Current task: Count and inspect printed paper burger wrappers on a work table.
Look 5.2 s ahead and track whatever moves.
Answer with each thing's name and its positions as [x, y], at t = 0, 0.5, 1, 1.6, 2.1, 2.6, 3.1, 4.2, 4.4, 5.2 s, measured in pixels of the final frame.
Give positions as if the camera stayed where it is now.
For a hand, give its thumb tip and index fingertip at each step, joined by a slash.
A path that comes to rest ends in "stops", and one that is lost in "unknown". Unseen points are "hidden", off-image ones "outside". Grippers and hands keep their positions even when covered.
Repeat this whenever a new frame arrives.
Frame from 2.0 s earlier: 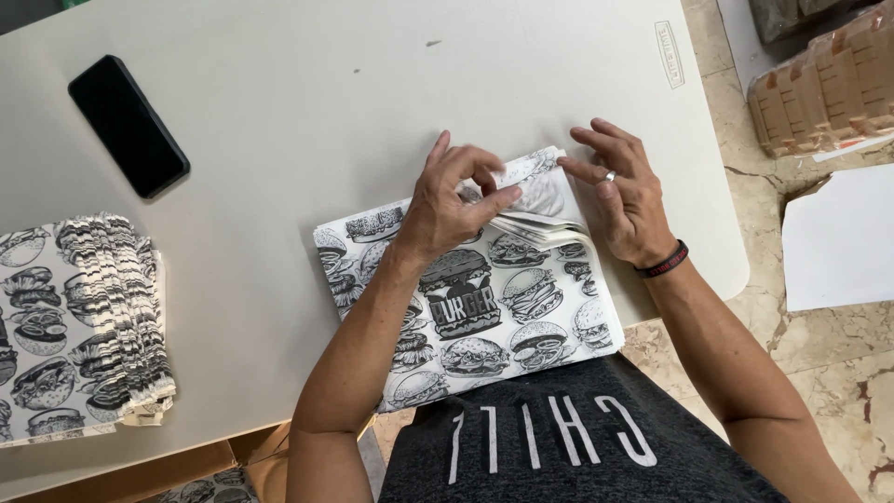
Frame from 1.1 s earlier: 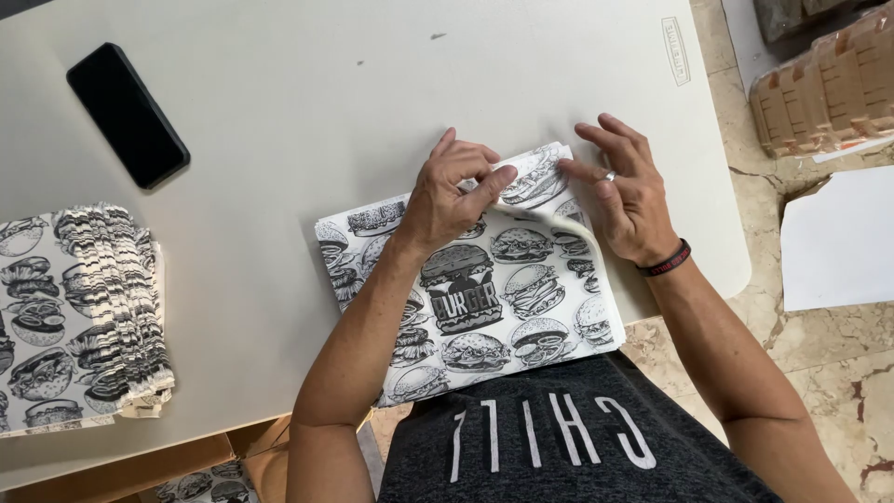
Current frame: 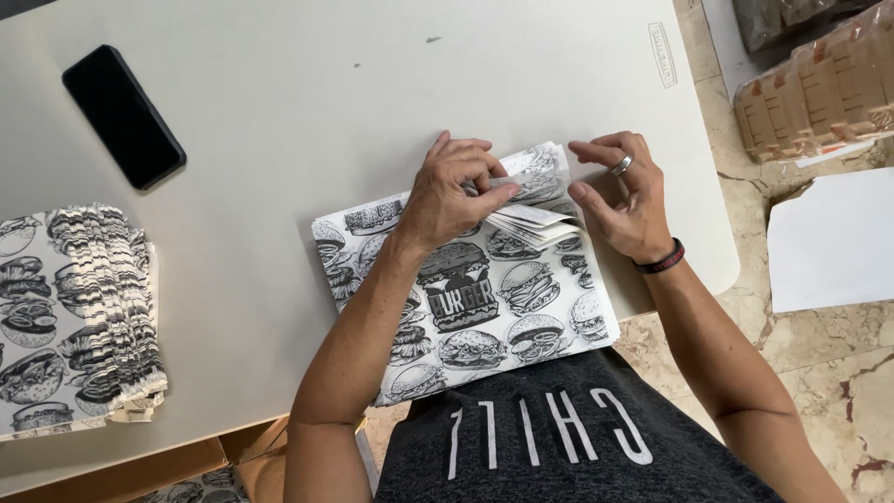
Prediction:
left hand: [514, 189]/[488, 204] [514, 190]/[488, 203] [522, 200]/[515, 153] [521, 209]/[493, 210] [519, 194]/[506, 168] [516, 190]/[488, 203] [517, 193]/[503, 179] [522, 202]/[520, 181] [521, 204]/[519, 190] [503, 204]/[489, 220]
right hand: [572, 188]/[573, 144] [555, 195]/[561, 188] [559, 209]/[552, 212] [570, 198]/[542, 170] [604, 188]/[561, 159] [576, 195]/[539, 172] [556, 186]/[560, 182] [549, 186]/[559, 191] [550, 185]/[560, 192] [556, 180]/[558, 189]

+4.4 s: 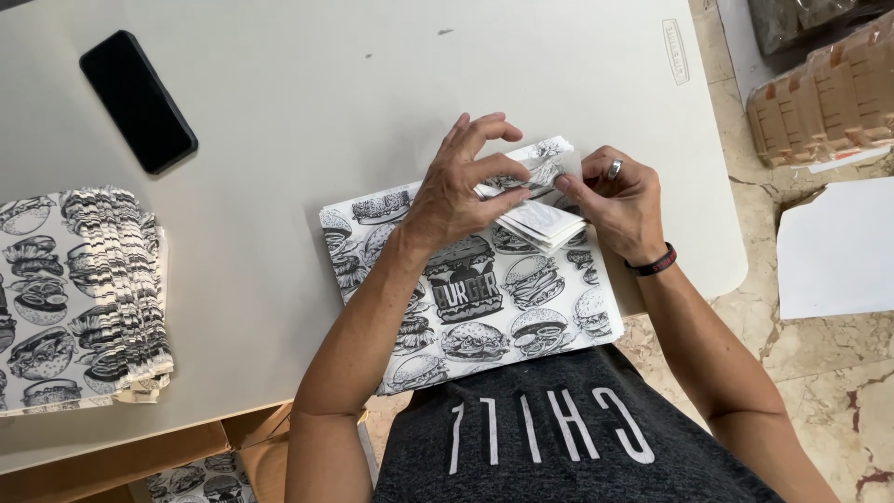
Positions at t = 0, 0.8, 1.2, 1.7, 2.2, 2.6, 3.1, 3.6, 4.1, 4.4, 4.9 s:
batch of burger-print paper wrappers: [469, 274] [470, 274] [469, 274] [469, 275] [468, 274] [466, 275] [469, 269] [465, 281] [496, 298] [495, 238] [480, 252]
left hand: [527, 196]/[526, 182] [509, 196]/[494, 212] [530, 196]/[517, 183] [516, 197]/[499, 211] [526, 179]/[502, 188] [518, 215]/[510, 201] [309, 237]/[231, 191] [349, 327]/[328, 368] [371, 316]/[371, 304] [355, 287]/[340, 259] [390, 300]/[369, 264]
right hand: [557, 178]/[566, 186] [563, 173]/[565, 182] [557, 180]/[566, 186] [565, 175]/[569, 184] [568, 175]/[573, 187] [560, 233]/[575, 147] [566, 217]/[562, 211] [622, 219]/[624, 223] [591, 287]/[590, 254] [669, 225]/[662, 199] [642, 281]/[602, 212]

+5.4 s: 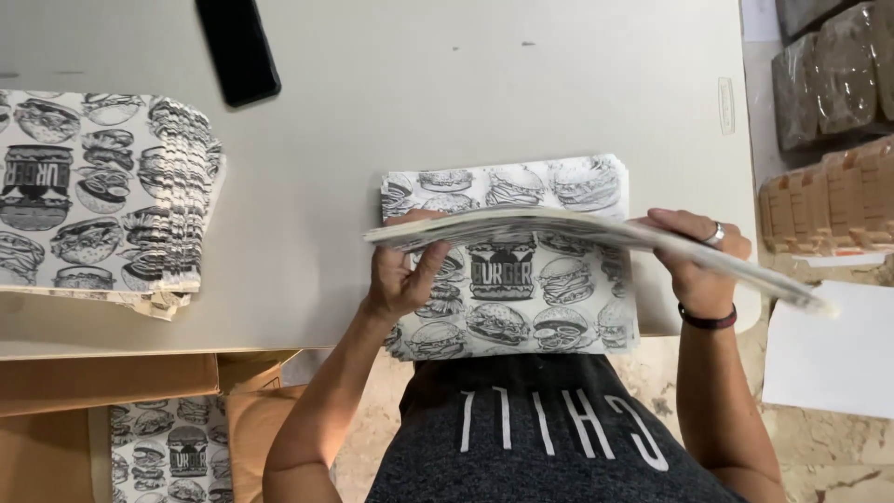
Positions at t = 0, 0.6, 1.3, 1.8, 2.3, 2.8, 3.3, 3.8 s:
batch of burger-print paper wrappers: [545, 228] [536, 226] [564, 200] [569, 201] [578, 204] [563, 198] [568, 194] [545, 83]
left hand: [440, 246]/[437, 217] [443, 241]/[438, 223] [445, 249]/[439, 228] [430, 242]/[426, 232] [404, 262]/[420, 231] [420, 242]/[408, 201] [423, 228]/[424, 212] [429, 103]/[428, 74]
right hand: [651, 233]/[654, 213] [643, 237]/[642, 210] [656, 229]/[674, 204] [684, 212]/[684, 195] [699, 210]/[726, 191] [705, 214]/[734, 182] [696, 216]/[701, 201] [695, 75]/[694, 65]

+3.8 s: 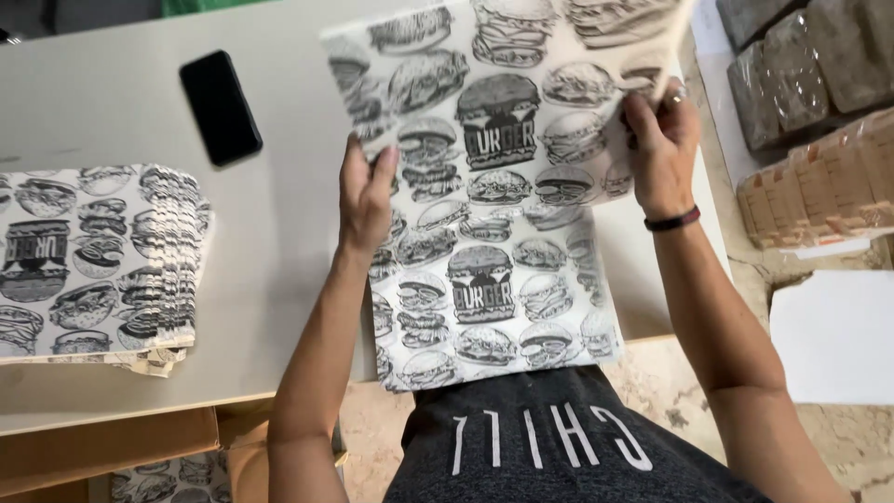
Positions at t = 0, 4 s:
right hand: [632, 99]/[631, 90] [606, 100]/[614, 79]

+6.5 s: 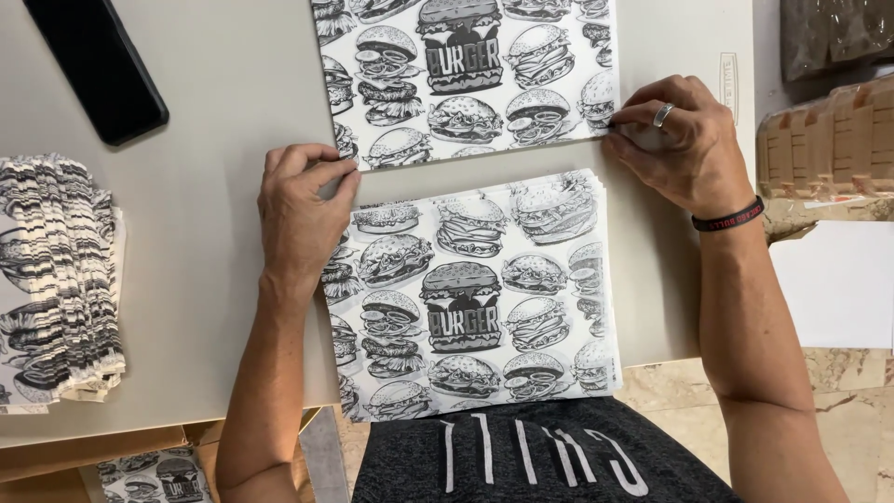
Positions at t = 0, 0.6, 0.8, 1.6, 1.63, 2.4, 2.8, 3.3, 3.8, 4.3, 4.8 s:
batch of burger-print paper wrappers: [465, 49] [461, 54] [458, 55] [460, 59] [459, 60] [468, 67] stops
stack of burger-print paper wrappers: [467, 300] [467, 300] [467, 300] [467, 300] [467, 300] [467, 300] [474, 302] [486, 300] [482, 301] [484, 293] [486, 303]
left hand: [353, 172]/[353, 161] [352, 172]/[351, 166] [350, 174]/[350, 168] [355, 173]/[348, 152] [354, 174]/[348, 149] [329, 211]/[274, 155] [359, 324]/[321, 273] [365, 291]/[316, 248] [546, 214]/[537, 169] [560, 208]/[557, 176] [571, 212]/[547, 216]
right hand: [610, 136]/[616, 123] [610, 134]/[616, 126] [612, 135]/[615, 125] [613, 135]/[615, 123] [613, 135]/[616, 123] [637, 145]/[644, 119] [610, 274]/[622, 238] [634, 243]/[642, 218] [587, 260]/[605, 206] [606, 248]/[608, 201] [657, 268]/[625, 202]

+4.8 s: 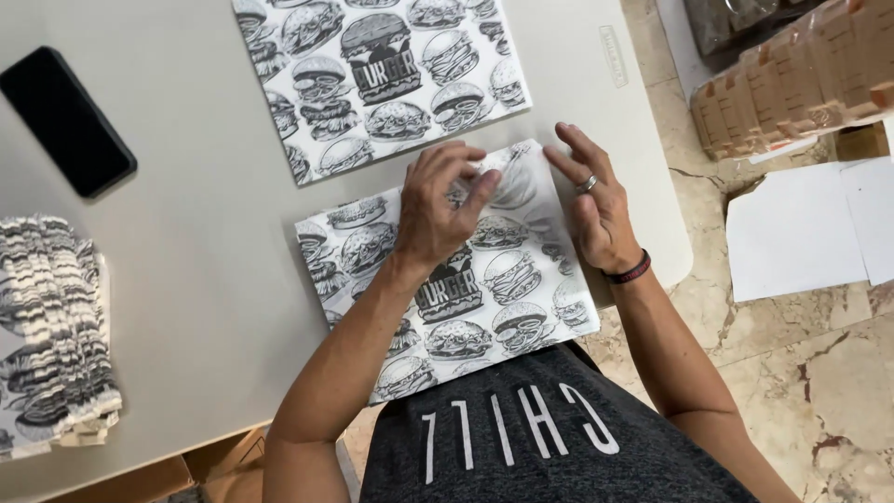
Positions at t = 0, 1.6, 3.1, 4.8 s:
left hand: [497, 173]/[483, 185] [495, 191]/[492, 157] [477, 173]/[482, 206] [486, 181]/[481, 210]
right hand: [576, 203]/[541, 157] [694, 159]/[630, 153] [698, 259]/[677, 257] [585, 174]/[556, 143]

